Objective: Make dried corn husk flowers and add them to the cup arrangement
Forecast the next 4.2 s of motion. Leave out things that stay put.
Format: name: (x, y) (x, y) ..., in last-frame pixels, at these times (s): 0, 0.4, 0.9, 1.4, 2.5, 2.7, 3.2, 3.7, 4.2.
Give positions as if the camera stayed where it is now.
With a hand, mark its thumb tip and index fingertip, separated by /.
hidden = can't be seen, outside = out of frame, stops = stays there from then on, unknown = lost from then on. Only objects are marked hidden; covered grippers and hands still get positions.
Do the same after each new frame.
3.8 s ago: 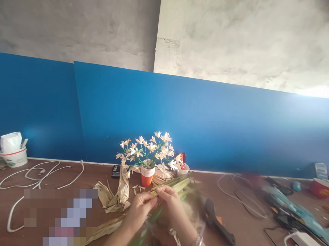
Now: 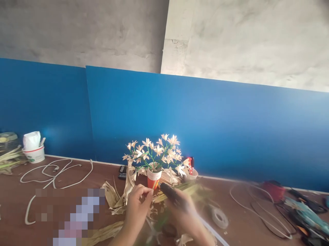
black hot glue gun: (174, 197) (168, 198) (168, 198) (168, 198) (219, 221) (218, 222) (222, 228) stops
small corn husk flower piece: (153, 191) (153, 190) (153, 191) (153, 191) (151, 185) (155, 191) (163, 207) (165, 209) (165, 212)
left hand: (152, 190)/(153, 197) (151, 190)/(153, 196) (151, 191)/(153, 198) (151, 190)/(153, 197) (152, 186)/(152, 190) (155, 192)/(156, 196) (162, 209)/(163, 214) (161, 210)/(162, 216) (161, 212)/(162, 220)

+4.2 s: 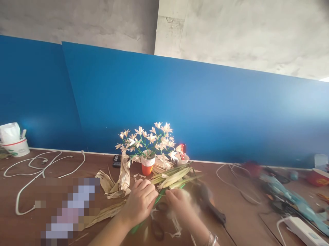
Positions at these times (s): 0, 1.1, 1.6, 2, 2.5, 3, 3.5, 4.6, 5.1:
dark-handled scissors: (154, 218) (154, 218) (154, 218) (154, 218) (154, 218) (154, 218) (154, 218) hidden (146, 180)
small corn husk petal piece: hidden hidden hidden hidden (135, 170) (150, 179) (150, 183) (139, 167) (144, 172)
left hand: (155, 194)/(156, 200) (129, 189)/(133, 191) (120, 192)/(125, 194) (125, 180)/(129, 182) (137, 174)/(139, 177) (149, 179)/(150, 179) (150, 183)/(150, 184) (139, 169)/(139, 170) (145, 173)/(145, 176)
right hand: (166, 190)/(172, 203) (163, 192)/(161, 200) (164, 193)/(160, 199) (157, 218)/(153, 211) (154, 222)/(150, 215) (150, 184)/(148, 185) (152, 185)/(150, 189) unknown

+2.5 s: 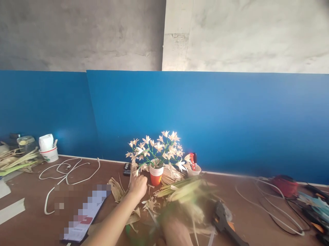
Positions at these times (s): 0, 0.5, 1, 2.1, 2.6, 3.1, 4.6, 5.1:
dark-handled scissors: (157, 223) (157, 223) (157, 223) hidden (147, 188) (148, 188) (163, 185) (166, 185)
small corn husk petal piece: (144, 179) (158, 190) (158, 193) (147, 176) (150, 181) (151, 182) (158, 194) (161, 192)
left hand: (146, 184)/(148, 187) (157, 189)/(158, 190) (157, 194)/(158, 195) (147, 178)/(147, 179) (151, 182)/(152, 185) (152, 183)/(152, 186) (159, 196)/(156, 197) (162, 192)/(161, 192)
right hand: (164, 239)/(159, 230) (158, 194)/(156, 196) (160, 196)/(158, 201) unknown

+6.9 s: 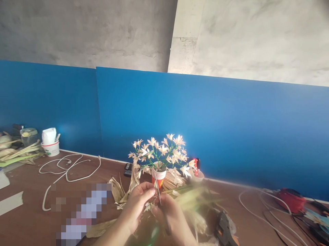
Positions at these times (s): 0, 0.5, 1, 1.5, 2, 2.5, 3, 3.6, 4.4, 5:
dark-handled scissors: (159, 196) (159, 197) (161, 199) (169, 193) (163, 202) (155, 231) stops
small corn husk petal piece: (156, 189) (155, 190) (155, 191) (161, 196) (155, 198) (154, 199) (152, 203) hidden hidden hidden
flat tan corn husk leaf: (102, 230) (102, 230) (102, 230) (102, 230) (102, 230) (102, 230) (102, 230) (134, 229) (119, 234) (119, 234)
left hand: (158, 189)/(156, 190) (157, 190)/(155, 190) (157, 192)/(153, 191) (163, 198)/(160, 199) (153, 196)/(153, 200) (152, 199)/(152, 200) (148, 201)/(151, 203) (157, 206)/(158, 207) (131, 182)/(129, 191) (125, 198)/(126, 194)
right hand: (153, 208)/(154, 206) (154, 208)/(156, 207) (155, 213)/(158, 211) (159, 198)/(164, 195) (166, 215)/(163, 210) (156, 236)/(158, 226) (157, 235)/(159, 225) (162, 209)/(161, 211) (167, 214)/(162, 223) (167, 223)/(165, 227)

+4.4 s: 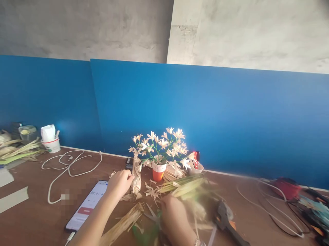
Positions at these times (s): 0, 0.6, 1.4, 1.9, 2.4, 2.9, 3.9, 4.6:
dark-handled scissors: (156, 220) (156, 220) (158, 223) (159, 218) (160, 208) (156, 202) (146, 201) (148, 198)
large dried corn husk bundle: (136, 174) (136, 174) (136, 174) (136, 174) (136, 174) (135, 176) (118, 179) (98, 187)
left hand: (132, 175)/(130, 183) (128, 190)/(128, 186) (127, 218)/(132, 211) (119, 214)/(132, 207) (131, 181)/(129, 188) (137, 172)/(136, 172) (134, 173)/(133, 181) (130, 171)/(131, 181)
right hand: (168, 203)/(163, 211) (168, 211)/(166, 216) (170, 230)/(164, 219) (167, 233)/(163, 226) (167, 217)/(161, 215) (159, 213)/(154, 215) (150, 196)/(141, 210) (152, 199)/(144, 207)

